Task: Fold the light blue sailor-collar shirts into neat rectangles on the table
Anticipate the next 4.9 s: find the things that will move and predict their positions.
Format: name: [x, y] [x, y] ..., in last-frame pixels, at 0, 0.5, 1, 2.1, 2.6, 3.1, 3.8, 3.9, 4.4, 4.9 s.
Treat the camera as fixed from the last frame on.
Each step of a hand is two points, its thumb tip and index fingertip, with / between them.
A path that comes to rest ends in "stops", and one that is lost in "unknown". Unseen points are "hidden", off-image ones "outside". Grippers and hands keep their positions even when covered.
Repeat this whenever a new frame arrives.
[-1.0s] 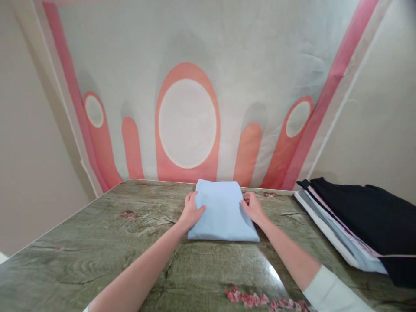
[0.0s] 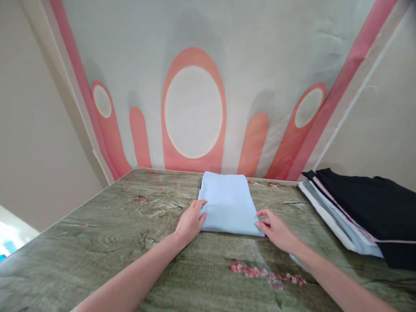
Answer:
folded light blue shirt: [228, 202] [228, 202] [227, 203] [229, 207] [227, 206] [227, 207] [227, 209] [227, 210] [227, 209] [230, 212]
left hand: [204, 213]/[207, 204] [206, 216]/[207, 207] [200, 220]/[205, 214] [203, 222]/[207, 219] [200, 219]/[205, 217] [241, 263]/[245, 236] [253, 266]/[257, 236] [252, 265]/[257, 235] [253, 267]/[260, 239] [228, 224]/[229, 210]
right hand: [258, 223]/[258, 219] [258, 222]/[259, 214] [260, 223]/[259, 216] [252, 247]/[247, 214] [253, 239]/[248, 223] [252, 238]/[248, 238] [259, 183]/[258, 184] [258, 182]/[256, 184] [253, 184]/[254, 182] [227, 195]/[223, 189]

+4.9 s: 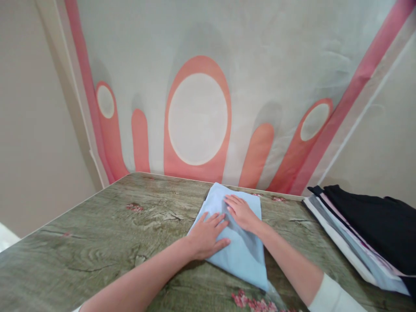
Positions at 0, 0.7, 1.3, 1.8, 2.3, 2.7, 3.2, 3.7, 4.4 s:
folded light blue shirt: [233, 227] [246, 235] [244, 233] [249, 230] [246, 229] [247, 230] [245, 230] [228, 226] [226, 230]
left hand: [231, 242]/[231, 225] [247, 295]/[245, 266] [230, 226]/[225, 228] [215, 193]/[211, 193] [212, 195]/[209, 189] [217, 198]/[220, 188] [234, 217]/[237, 206] [217, 204]/[219, 195] [225, 208]/[223, 196]
right hand: [230, 207]/[225, 200] [247, 215]/[244, 199] [236, 209]/[237, 203] [232, 239]/[230, 224] [232, 241]/[230, 225] [231, 246]/[227, 225] [236, 249]/[229, 230] [227, 265]/[224, 236] [258, 212]/[257, 204]

